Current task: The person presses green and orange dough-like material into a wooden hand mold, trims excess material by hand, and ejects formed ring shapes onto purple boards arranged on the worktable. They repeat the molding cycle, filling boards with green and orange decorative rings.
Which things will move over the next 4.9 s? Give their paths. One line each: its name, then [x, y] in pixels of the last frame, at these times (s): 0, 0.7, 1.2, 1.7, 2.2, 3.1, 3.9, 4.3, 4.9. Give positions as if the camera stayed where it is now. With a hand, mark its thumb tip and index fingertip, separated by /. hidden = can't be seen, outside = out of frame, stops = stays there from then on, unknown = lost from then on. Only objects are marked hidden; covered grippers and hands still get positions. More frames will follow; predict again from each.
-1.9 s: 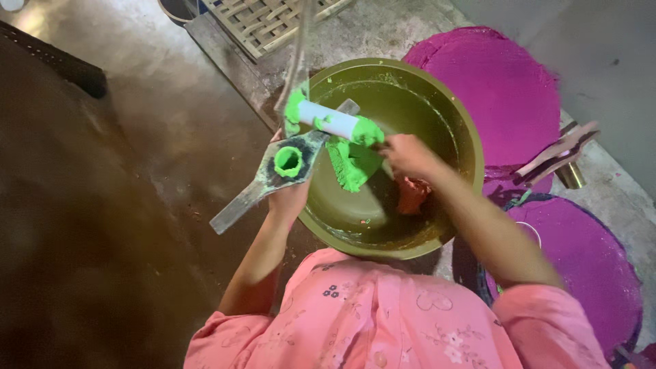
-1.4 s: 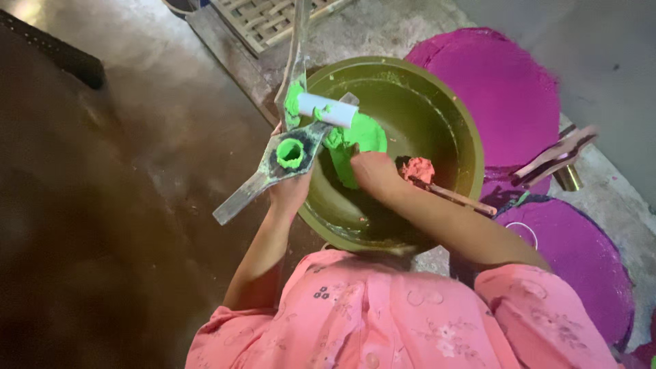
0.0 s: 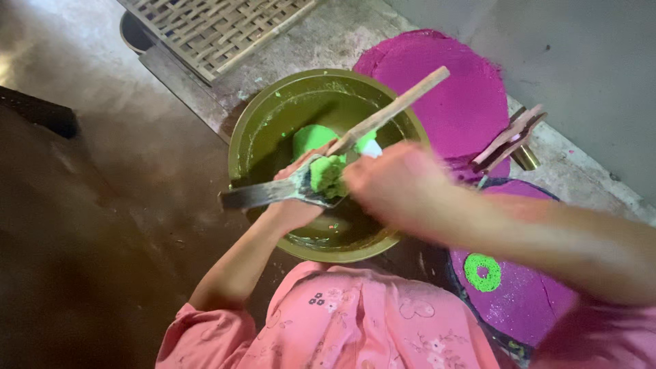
wooden press half with brass barrel: [305, 184] [298, 195] [293, 180] [266, 155] [273, 140] [345, 239] [530, 284] [626, 360] [575, 322]
wooden press half with white plunger: [364, 128] [352, 137] [338, 126] [285, 88] [284, 71] [438, 272] [578, 328] outside outside
thin dark spatula for green dough: [340, 179] [339, 193] [336, 191] [333, 190] [338, 183] [323, 168] stops
thin white guide ring: [483, 225] [483, 225] [483, 225] [483, 225] [483, 225] [483, 225] [483, 225] [483, 225] [459, 257]
round dark-rimmed tray with purple mat: [518, 261] [518, 261] [518, 261] [518, 261] [518, 261] [518, 261] [518, 261] [507, 258] [533, 264]
left hand: [334, 194]/[337, 151] [321, 192]/[313, 147] [318, 185]/[308, 132] [288, 145]/[267, 121] [292, 133]/[253, 89] [368, 264]/[373, 233] [472, 267]/[494, 224] [430, 221]/[435, 205] [436, 280]/[453, 271]
right hand: [377, 188]/[374, 180] [376, 203]/[373, 193] [348, 189]/[341, 171] [336, 190]/[320, 153] [350, 188]/[338, 164] [446, 295]/[440, 281] outside/[521, 333] outside outside/[536, 363]

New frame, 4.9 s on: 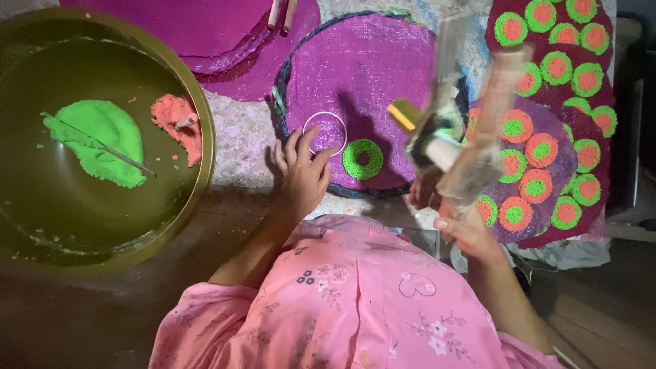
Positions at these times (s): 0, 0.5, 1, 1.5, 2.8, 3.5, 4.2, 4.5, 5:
wooden press half with brass barrel: [433, 128] [355, 171] [325, 131] [333, 123] [459, 130] [426, 132] [357, 150] [336, 123] [329, 112]
wooden press half with white plunger: [477, 154] [395, 142] [348, 112] [365, 112] [513, 138] [469, 138] [389, 134] [361, 97] [354, 98]
thin white guide ring: [325, 134] [325, 137] [325, 137] [325, 137] [331, 102] [314, 108] [324, 130] stops
left hand: [328, 166]/[335, 148] [285, 101]/[302, 72] [231, 59]/[250, 57] [263, 55]/[280, 58] [335, 138]/[316, 63] [308, 140]/[311, 129] [277, 91]/[310, 63] [243, 46]/[272, 53] [253, 55]/[273, 64]
right hand: [441, 220]/[423, 183] [436, 165]/[408, 185] [386, 127]/[387, 168] [392, 131]/[408, 161] [528, 179]/[455, 175] [482, 181]/[420, 170] [417, 158]/[400, 194] [393, 107]/[404, 152] [377, 107]/[402, 137]

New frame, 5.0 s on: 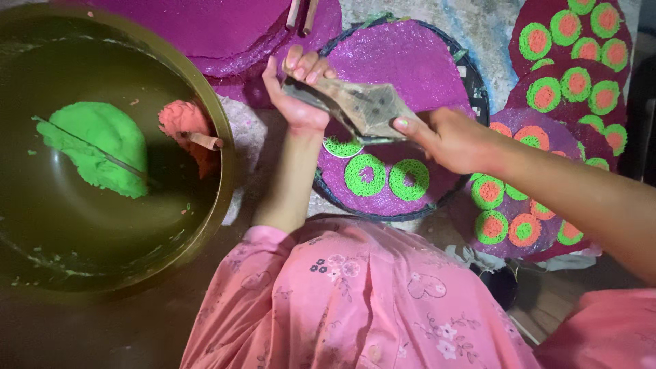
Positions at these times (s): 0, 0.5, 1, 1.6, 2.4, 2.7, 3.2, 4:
wooden press half with brass barrel: [346, 121] [335, 129] [445, 106] [488, 123] [372, 120] [341, 105] [342, 105] [360, 92]
wooden press half with white plunger: [373, 108] [354, 118] [485, 100] [527, 122] [402, 106] [358, 85] [358, 90] [400, 81]
thin white guide ring: [342, 138] [342, 138] [343, 134] [338, 112] stops
left hand: [267, 55]/[289, 66] [247, 58]/[274, 75] [344, 162]/[346, 91] [305, 87]/[306, 51] [317, 71]/[331, 41] [247, 17]/[271, 33] [267, 37]/[278, 57] [356, 114]/[352, 63]
right hand: [398, 120]/[419, 148] [383, 131]/[401, 155] [514, 135]/[458, 151] [540, 164]/[467, 166] [438, 130]/[424, 164] [394, 94]/[408, 128] [388, 96]/[406, 115] [438, 124]/[444, 113]

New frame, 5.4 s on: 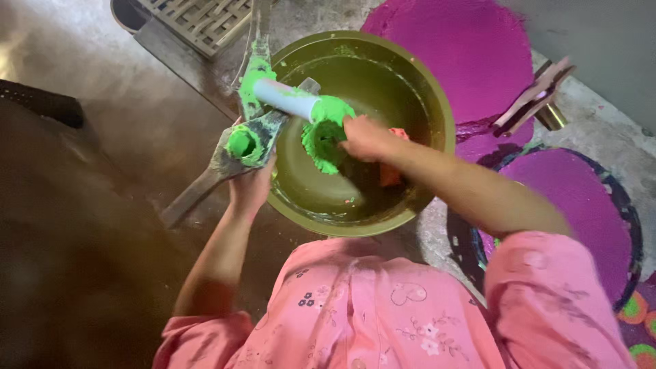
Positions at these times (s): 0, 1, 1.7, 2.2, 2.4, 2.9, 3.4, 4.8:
wooden press half with brass barrel: [242, 146] [258, 151] [305, 157] [306, 163] [293, 162] [278, 118] [284, 120] [286, 137]
wooden press half with white plunger: [261, 87] [274, 92] [370, 91] [374, 109] [366, 105] [306, 52] [315, 52] [342, 74]
thin dark spatula for green dough: [334, 139] [364, 177] [359, 141] [354, 158] [352, 165] [356, 171] [381, 144] [344, 132]
left hand: [273, 149]/[259, 122] [282, 143]/[261, 117] [348, 158]/[344, 126] [343, 172]/[345, 134] [325, 165]/[329, 144] [305, 104]/[301, 85] [309, 102]/[292, 71] [321, 134]/[319, 90]
right hand: [334, 146]/[344, 127] [391, 195]/[374, 177] [364, 146]/[375, 128] [368, 167]/[365, 154] [393, 173]/[390, 164] [372, 179]/[350, 150] [392, 151]/[376, 135] [392, 154]/[385, 138]

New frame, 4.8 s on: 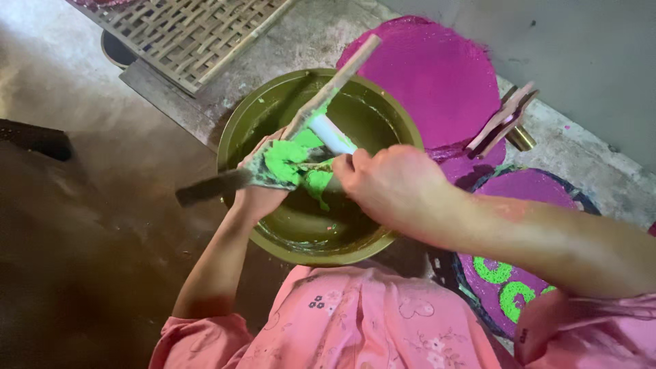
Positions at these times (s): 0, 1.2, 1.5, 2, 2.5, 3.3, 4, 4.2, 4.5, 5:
wooden press half with brass barrel: [266, 169] [252, 140] [213, 127] [313, 209] [384, 252] [647, 336] [597, 309] [608, 322] [620, 335] [480, 271]
wooden press half with white plunger: [318, 108] [271, 80] [240, 69] [420, 199] [447, 262] outside outside outside outside [539, 297]
thin dark spatula for green dough: [318, 166] [328, 177] [324, 177] [316, 175] [309, 173] stops
thin white guide ring: [490, 220] [490, 220] [490, 220] [490, 220] [490, 220] [490, 220] [490, 220] [486, 282] [473, 255] [476, 243]
round dark-rimmed tray with purple mat: [528, 246] [528, 246] [528, 246] [528, 246] [528, 246] [498, 243] [529, 250] stops
left hand: [301, 164]/[297, 124] [276, 141]/[267, 123] [245, 139]/[239, 119] [345, 232]/[345, 204] [393, 289]/[415, 251] [458, 170]/[466, 160] [438, 296]/[455, 243] [447, 303]/[477, 250] [448, 278]/[461, 219] [474, 184]/[508, 185]
right hand: [366, 183]/[360, 169] [338, 183]/[320, 157] [326, 175]/[331, 130] [415, 211]/[402, 141] [448, 291]/[430, 227] outside/[599, 364] outside/[564, 340] outside/[565, 352] outside/[578, 362] [550, 354]/[501, 326]

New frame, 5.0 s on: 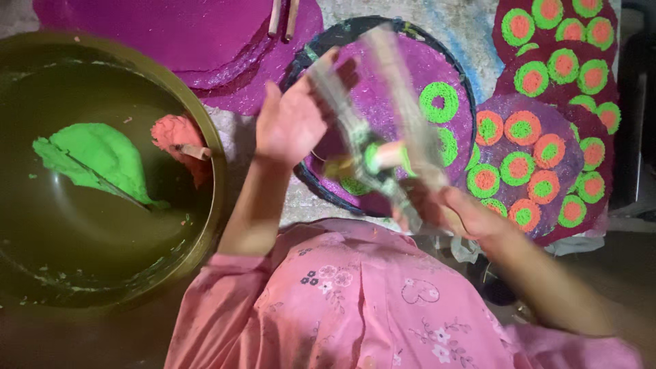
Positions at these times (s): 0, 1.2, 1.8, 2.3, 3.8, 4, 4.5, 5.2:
wooden press half with brass barrel: [361, 156] [335, 119] [334, 129] [387, 84] [373, 127] [370, 134] [365, 115] [494, 108]
wooden press half with white plunger: [418, 149] [369, 106] [366, 115] [440, 82] [399, 111] [395, 119] [390, 104] [533, 108]
thin white guide ring: [326, 144] [326, 144] [326, 144] [330, 140] [378, 138] [378, 138] [378, 138] [377, 133]
left hand: [277, 85]/[330, 54] [259, 57]/[278, 50] [255, 62]/[276, 56] [334, 154]/[320, 87] [296, 40]/[324, 54] [300, 52]/[323, 66] [294, 28]/[314, 47] [370, 158]/[384, 92]
right hand: [438, 198]/[402, 191] [397, 124]/[415, 157] [396, 133]/[410, 166] [468, 120]/[421, 138] [428, 127]/[429, 165] [421, 133]/[431, 173] [409, 125]/[414, 135] [548, 151]/[498, 157]

